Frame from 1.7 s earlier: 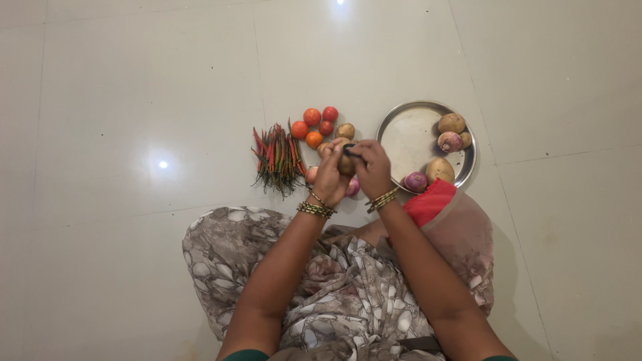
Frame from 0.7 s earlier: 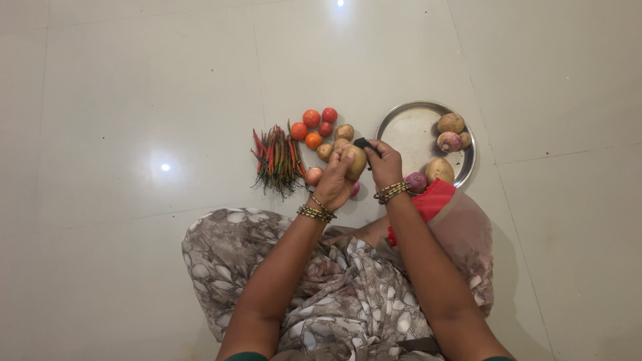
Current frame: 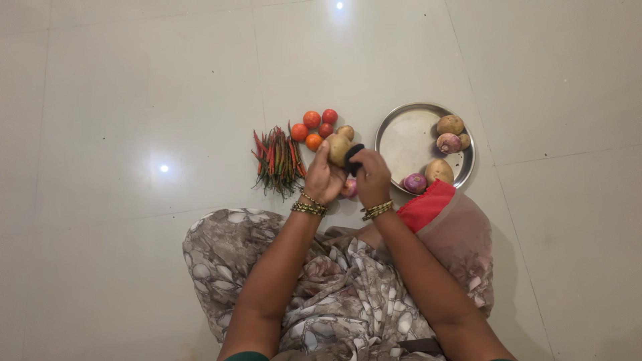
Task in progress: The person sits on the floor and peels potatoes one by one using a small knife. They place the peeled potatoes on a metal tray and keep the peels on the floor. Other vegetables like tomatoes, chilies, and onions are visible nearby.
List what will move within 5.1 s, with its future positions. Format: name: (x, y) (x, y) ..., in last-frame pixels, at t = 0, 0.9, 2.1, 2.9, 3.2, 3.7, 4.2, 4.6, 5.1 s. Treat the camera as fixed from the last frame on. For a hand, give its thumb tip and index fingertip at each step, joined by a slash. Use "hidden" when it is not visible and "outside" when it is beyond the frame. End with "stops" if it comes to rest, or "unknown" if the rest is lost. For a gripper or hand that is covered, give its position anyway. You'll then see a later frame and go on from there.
large brown potato: (339, 150) (355, 164) (347, 179) (346, 173) (346, 177) (339, 163) (349, 170) (335, 159) (344, 172)
small black cloth: (353, 156) (362, 151) (364, 166) (378, 149) (364, 153) (350, 164) (356, 157) (333, 166) (351, 160)
left hand: (323, 141)/(340, 136) (354, 159)/(356, 146) (353, 163)/(357, 164) (341, 163)/(346, 154) (342, 166)/(346, 159) (331, 158)/(333, 147) (345, 162)/(347, 155) (323, 152)/(328, 145) (345, 168)/(344, 158)
right hand: (363, 168)/(356, 159) (369, 153)/(364, 149) (368, 152)/(368, 150) (381, 152)/(384, 142) (365, 155)/(367, 145) (357, 163)/(351, 162) (360, 153)/(358, 144) (337, 174)/(333, 163) (354, 159)/(351, 152)

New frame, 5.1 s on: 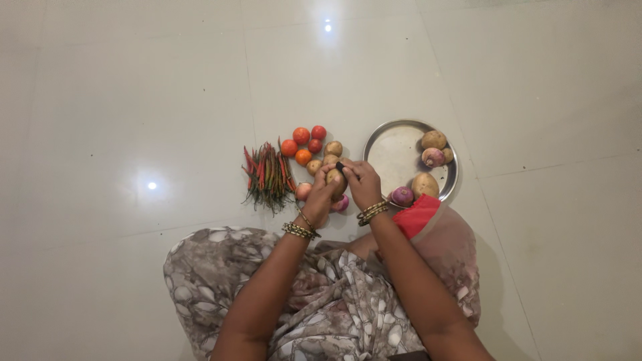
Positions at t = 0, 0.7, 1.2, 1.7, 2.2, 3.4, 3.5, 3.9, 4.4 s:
large brown potato: (336, 182) (331, 159) (337, 174) (336, 172) (328, 163) (331, 164) (334, 167) (342, 171) (337, 174)
small black cloth: (342, 169) (326, 174) (346, 162) (348, 164) (325, 178) (340, 167) (346, 161) (350, 159) (338, 167)
left hand: (337, 178)/(336, 168) (319, 155)/(327, 147) (338, 173)/(332, 161) (325, 162)/(332, 155) (313, 155)/(323, 147) (315, 155)/(330, 153) (322, 155)/(336, 152) (331, 161)/(339, 152) (326, 159)/(339, 156)
right hand: (345, 169)/(343, 162) (333, 175)/(330, 168) (351, 158)/(345, 158) (351, 159)/(347, 159) (329, 184)/(328, 180) (345, 175)/(344, 168) (352, 170)/(350, 161) (355, 165)/(353, 157) (344, 172)/(342, 163)

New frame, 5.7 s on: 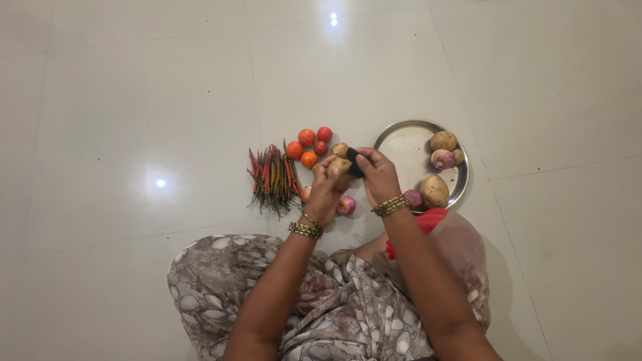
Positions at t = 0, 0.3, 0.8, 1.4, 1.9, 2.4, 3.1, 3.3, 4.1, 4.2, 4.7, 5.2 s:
large brown potato: (340, 173) (342, 174) (333, 167) (342, 178) (327, 170) (343, 181) (327, 172) (330, 173) (337, 174) (334, 170) (340, 174) (336, 169)
small black cloth: (355, 162) (355, 162) (329, 181) (354, 173) (327, 182) (354, 174) (326, 186) (329, 188) (341, 177) (333, 183) (353, 173) (337, 182)
left hand: (335, 169)/(336, 157) (337, 170)/(338, 157) (319, 162)/(325, 153) (339, 171)/(341, 161) (311, 165)/(319, 157) (336, 171)/(342, 164) (312, 166)/(321, 159) (319, 169)/(325, 162) (328, 167)/(333, 160) (321, 162)/(326, 155) (333, 166)/(337, 156) (326, 166)/(331, 160)
right hand: (359, 158)/(355, 152) (354, 163)/(352, 155) (335, 186)/(330, 179) (357, 168)/(355, 162) (332, 188)/(328, 180) (356, 169)/(353, 163) (329, 190)/(324, 184) (334, 188)/(329, 182) (347, 174)/(345, 166) (340, 183)/(337, 175) (358, 169)/(356, 161) (345, 178)/(344, 170)

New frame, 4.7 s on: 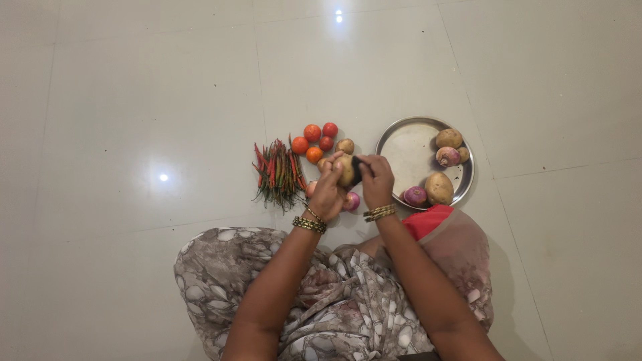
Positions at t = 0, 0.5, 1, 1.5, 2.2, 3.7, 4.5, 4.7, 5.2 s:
large brown potato: (344, 170) (340, 166) (346, 176) (343, 172) (344, 178) (334, 161) (338, 166) (338, 162) (331, 162)
small black cloth: (357, 169) (341, 178) (347, 169) (351, 171) (355, 171) (332, 175) (343, 168) (336, 172) (332, 175)
left hand: (337, 163)/(341, 153) (331, 163)/(336, 157) (351, 169)/(353, 162) (352, 183)/(339, 157) (357, 186)/(346, 159) (313, 154)/(329, 147) (330, 158)/(336, 154) (326, 157)/(333, 153) (316, 154)/(326, 152)
right hand: (362, 166)/(361, 158) (349, 174)/(348, 166) (354, 170)/(350, 162) (350, 170)/(350, 165) (358, 162)/(352, 163) (331, 182)/(328, 176) (349, 164)/(348, 157) (339, 171)/(338, 167) (335, 179)/(335, 176)

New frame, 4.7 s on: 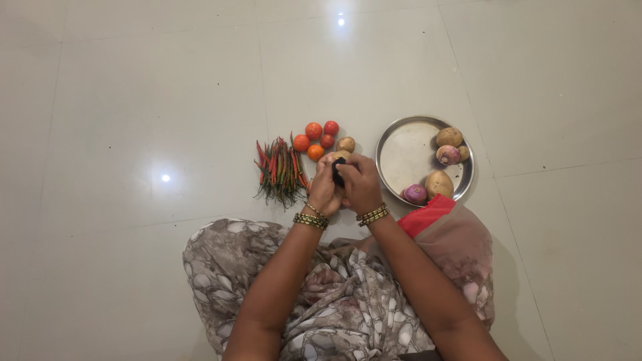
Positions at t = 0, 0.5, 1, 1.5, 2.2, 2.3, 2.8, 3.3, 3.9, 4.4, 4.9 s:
large brown potato: (340, 162) (333, 162) (340, 164) (352, 174) (330, 164) (331, 165) (343, 173) (349, 178) (334, 165) (336, 167) (348, 175)
small black cloth: (338, 171) (334, 175) (337, 178) (360, 164) (333, 179) (334, 180) (346, 175) (357, 164) (335, 177) (335, 179) (357, 164)
left hand: (328, 158)/(335, 154) (318, 154)/(328, 153) (327, 158)/(331, 152) (354, 171)/(350, 160) (323, 158)/(326, 150) (322, 158)/(329, 152) (336, 163)/(344, 158) (349, 171)/(346, 162) (321, 159)/(327, 157) (324, 162)/(330, 156) (344, 168)/(345, 158)
right hand: (342, 171)/(340, 167) (337, 179)/(337, 176) (342, 178)/(339, 172) (362, 158)/(358, 155) (338, 180)/(334, 173) (338, 179)/(335, 173) (350, 167)/(349, 160) (360, 159)/(356, 156) (342, 173)/(340, 165) (342, 174)/(338, 166) (358, 157)/(354, 153)

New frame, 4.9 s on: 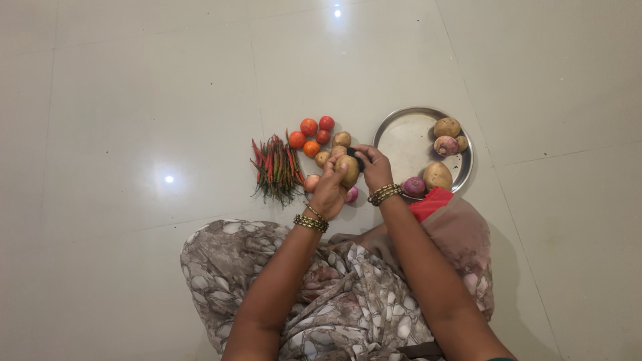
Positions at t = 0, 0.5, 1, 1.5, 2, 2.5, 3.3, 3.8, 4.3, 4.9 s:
large brown potato: (347, 170) (326, 159) (338, 163) (350, 173) (330, 158) (336, 163) (334, 158) (336, 163) (345, 172) (335, 159)
small black cloth: (356, 158) (328, 176) (342, 166) (361, 164) (331, 170) (350, 164) (330, 170) (342, 167) (351, 162) (332, 171)
left hand: (342, 163)/(343, 153) (312, 153)/(323, 150) (329, 158)/(337, 151) (349, 170)/(342, 154) (316, 151)/(325, 150) (331, 156)/(332, 149) (316, 152)/(328, 145) (326, 154)/(328, 145) (346, 166)/(343, 153) (318, 154)/(326, 151)
right hand: (357, 152)/(352, 148) (335, 175)/(330, 170) (347, 159)/(345, 151) (359, 155)/(353, 155) (337, 170)/(337, 167) (354, 160)/(352, 153) (335, 174)/(331, 167) (348, 163)/(344, 155) (354, 156)/(349, 150) (340, 167)/(336, 162)

